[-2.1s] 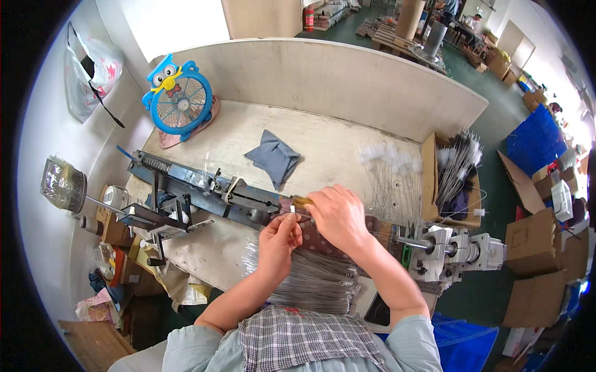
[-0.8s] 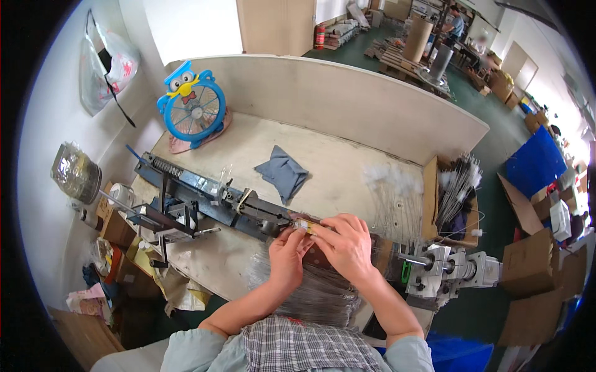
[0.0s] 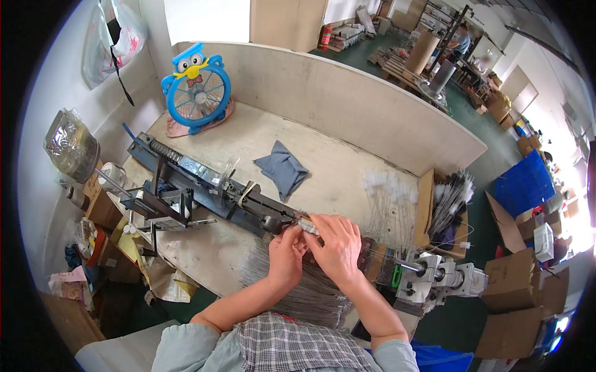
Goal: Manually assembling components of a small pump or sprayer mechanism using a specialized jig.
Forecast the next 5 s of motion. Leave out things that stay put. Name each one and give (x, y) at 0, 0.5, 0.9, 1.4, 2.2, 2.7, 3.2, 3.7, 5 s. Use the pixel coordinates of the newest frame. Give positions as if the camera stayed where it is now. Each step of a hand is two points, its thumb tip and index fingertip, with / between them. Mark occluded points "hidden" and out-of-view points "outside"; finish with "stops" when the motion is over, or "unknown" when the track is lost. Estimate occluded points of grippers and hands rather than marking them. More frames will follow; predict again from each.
small yellow brass tool: (308, 220) (306, 221) (310, 221) (311, 226) (306, 236) (306, 236) (306, 236) (306, 236) hidden
white-wrapped clamp lever: hidden hidden hidden hidden (294, 250) (294, 250) (289, 249) (252, 233) (250, 233)
black cutter lever: (149, 252) (149, 252) (149, 252) (149, 252) (147, 238) (147, 251) stops
wire brush with white bristles: (307, 226) (311, 228) (311, 226) (312, 231) (326, 231) (326, 231) (326, 231) (326, 231) hidden
wire brush with white bristles: hidden hidden hidden hidden hidden hidden hidden (412, 209) (292, 219)
left hand: (296, 228)/(301, 229) (300, 229)/(302, 224) (298, 226)/(303, 226) (276, 223)/(302, 225) (136, 232)/(146, 233) (179, 241)/(185, 241) (292, 228)/(307, 236) (347, 281)/(347, 279) (250, 230)/(264, 239)
right hand: (310, 234)/(315, 218) (315, 237)/(318, 223) (312, 234)/(318, 216) (329, 245)/(329, 238) (333, 293)/(334, 288) (356, 292)/(352, 286) (369, 297)/(363, 287) (426, 261)/(428, 249) (295, 225)/(296, 222)

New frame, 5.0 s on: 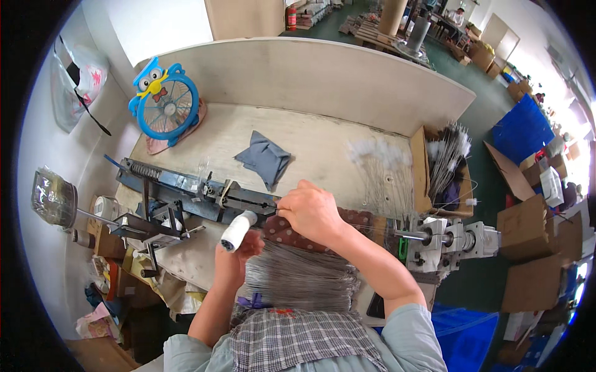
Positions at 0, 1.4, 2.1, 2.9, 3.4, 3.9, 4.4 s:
small yellow brass tool: hidden (296, 237) (331, 217) (299, 201) (305, 209) (297, 209) (295, 208)
white-wrapped clamp lever: (237, 232) (275, 238) stops
wire brush with white bristles: (277, 208) (298, 210) (321, 217) (293, 208) (293, 211) (287, 207) (287, 210)
left hand: (239, 228)/(256, 234) (185, 235)/(192, 237) (316, 223)/(321, 225) (290, 215)/(295, 217) (273, 209)/(298, 213) (284, 214)/(288, 211) (288, 216)/(289, 210)
right hand: (282, 213)/(282, 209) (302, 240)/(303, 233) (341, 222)/(340, 212) (309, 205)/(311, 195) (304, 213)/(307, 204) (299, 219)/(296, 207) (301, 222)/(296, 210)

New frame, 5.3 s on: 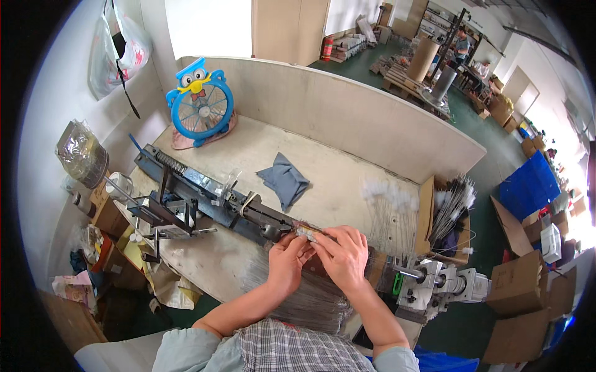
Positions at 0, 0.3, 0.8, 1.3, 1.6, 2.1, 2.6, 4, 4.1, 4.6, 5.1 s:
small yellow brass tool: (308, 230) (306, 230) (307, 230) (307, 231) (309, 231) (311, 235) (305, 242) stops
white-wrapped clamp lever: (281, 255) (281, 255) (281, 255) (281, 255) (281, 255) (281, 255) (281, 255) (267, 240) (250, 231) stops
wire brush with white bristles: (305, 233) (304, 234) (304, 233) (302, 233) (305, 232) (308, 238) (328, 239) (328, 239) (328, 239) (319, 245) (339, 218)
wire brush with white bristles: hidden hidden hidden hidden hidden hidden hidden hidden hidden (382, 164) (346, 191)
left hand: (302, 237)/(305, 231) (297, 237)/(300, 232) (301, 238)/(303, 236) (299, 238)/(301, 234) (296, 235)/(302, 232) (273, 232)/(302, 238) (258, 251)/(261, 243) (248, 224)/(272, 242) (234, 236)/(264, 253) (366, 259)/(371, 252) (366, 253)/(372, 242)
right hand: (318, 244)/(319, 235) (312, 244)/(312, 232) (314, 243)/(313, 232) (314, 245)/(314, 234) (316, 244)/(315, 232) (323, 255)/(326, 247) (332, 297)/(333, 287) (368, 303)/(365, 295) (399, 295)/(396, 288) (399, 256)/(400, 244) (379, 261)/(380, 258)

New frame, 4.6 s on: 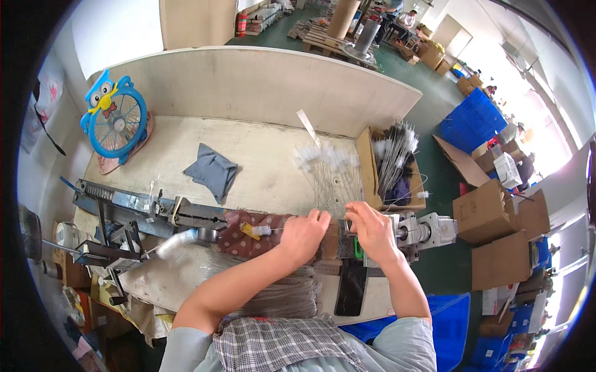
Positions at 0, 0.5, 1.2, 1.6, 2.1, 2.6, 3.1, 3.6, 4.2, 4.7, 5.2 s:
small yellow brass tool: (250, 231) (250, 231) (250, 231) (250, 231) (251, 239) (252, 248) (275, 217) (295, 222) (249, 210) (252, 226) (252, 224)
white-wrapped clamp lever: (174, 245) (174, 245) (197, 251) (238, 256) (230, 251) (227, 248) (227, 248) (227, 248) hidden hidden hidden
wire brush with white bristles: (263, 231) (274, 197) hidden hidden hidden hidden hidden hidden hidden hidden hidden
wire brush with white bristles: (307, 127) (274, 166) (232, 222) (240, 222) (240, 222) (240, 222) (249, 239) (278, 226) (243, 221) stops
left hand: (318, 230)/(321, 221) (316, 224)/(319, 211) (191, 230)/(214, 243) (235, 243)/(239, 246) (232, 248)/(224, 247) (147, 255)/(155, 257) (250, 246)/(255, 247) (274, 231)/(279, 231) (244, 227)/(251, 227) (237, 226)/(255, 232) (230, 226)/(242, 223)
right hand: (351, 220)/(349, 208) (331, 230)/(332, 226) (236, 226)/(237, 223) (249, 221)/(248, 218) (254, 245)/(251, 234) (261, 249)/(257, 242) (289, 221)/(284, 210) (305, 226)/(303, 216) (261, 214)/(261, 205) (252, 221)/(252, 220) (249, 228)/(248, 213)

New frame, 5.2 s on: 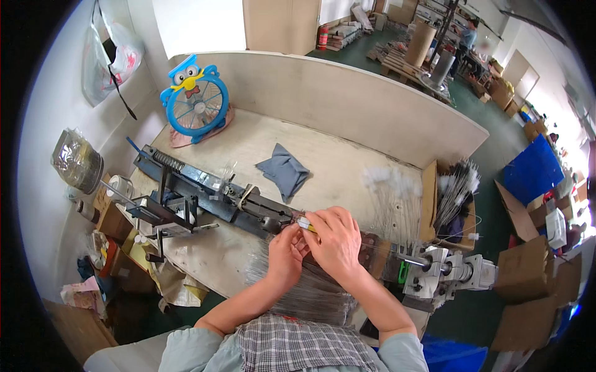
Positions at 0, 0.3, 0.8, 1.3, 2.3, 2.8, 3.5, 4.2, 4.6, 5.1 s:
small yellow brass tool: (311, 227) (310, 224) (308, 220) (309, 222) (305, 219) (307, 222) (309, 221) (302, 238) stops
black cutter lever: (155, 259) (155, 259) (155, 259) (155, 259) (155, 259) (155, 259) (155, 259) (155, 259) (136, 246) (152, 258)
wire brush with white bristles: (304, 223) (297, 224) (301, 223) (303, 225) (301, 223) (304, 226) (304, 225) (317, 227) stops
left hand: (289, 224)/(301, 224) (298, 228)/(301, 225) (301, 228)/(303, 223) (295, 228)/(301, 225) (297, 228)/(302, 223) (300, 228)/(301, 223) (276, 221)/(299, 225) (257, 243)/(269, 240) (130, 242)/(139, 244) (200, 248)/(207, 244)
right hand: (308, 230)/(310, 216) (311, 234)/(310, 224) (314, 236)/(311, 223) (313, 233)/(314, 222) (313, 232)/(311, 220) (317, 236)/(317, 225) (324, 237)/(328, 225) (345, 270)/(345, 263) (345, 288)/(348, 286) (355, 282)/(356, 281)

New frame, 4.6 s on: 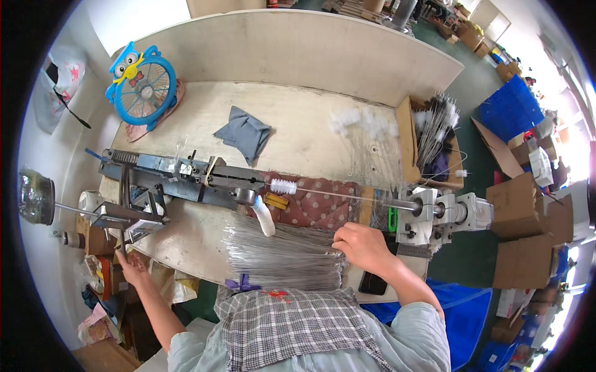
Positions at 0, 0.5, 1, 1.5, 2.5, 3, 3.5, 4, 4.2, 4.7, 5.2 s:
small yellow brass tool: (276, 201) (276, 201) (276, 201) (276, 201) (276, 201) (276, 201) (276, 201) (276, 201) (274, 201) (285, 210) (299, 201)
white-wrapped clamp lever: (264, 217) (264, 217) (261, 214) (210, 203) (210, 203) (210, 203) (270, 215) (265, 216) (257, 210) (258, 215) (258, 215)
black cutter lever: (122, 253) (134, 262) stops
thin metal wire: hidden hidden hidden (469, 129) (334, 166) (298, 188) (321, 188) (320, 190) (314, 191) stops
white bristle tuft: hidden hidden hidden hidden hidden hidden hidden hidden hidden (170, 218) (212, 212)
left hand: (116, 251)/(125, 250) (179, 235)/(186, 228) (255, 207)/(274, 209) (282, 229)/(302, 246) (262, 234)/(265, 226) (283, 230)/(284, 221) (259, 203)/(268, 218) (275, 203)/(277, 212) (278, 220)/(270, 214) (172, 221)/(179, 223) (208, 220)/(213, 221)
right hand: (335, 246)/(338, 243) (345, 238)/(346, 237) (355, 242)/(346, 232) (450, 195)/(447, 185) (355, 179)/(356, 175) (302, 192)/(303, 185) (267, 186)/(268, 185) (289, 192)/(285, 184) (285, 210)/(280, 203) (287, 213)/(289, 205) (309, 203)/(303, 193)

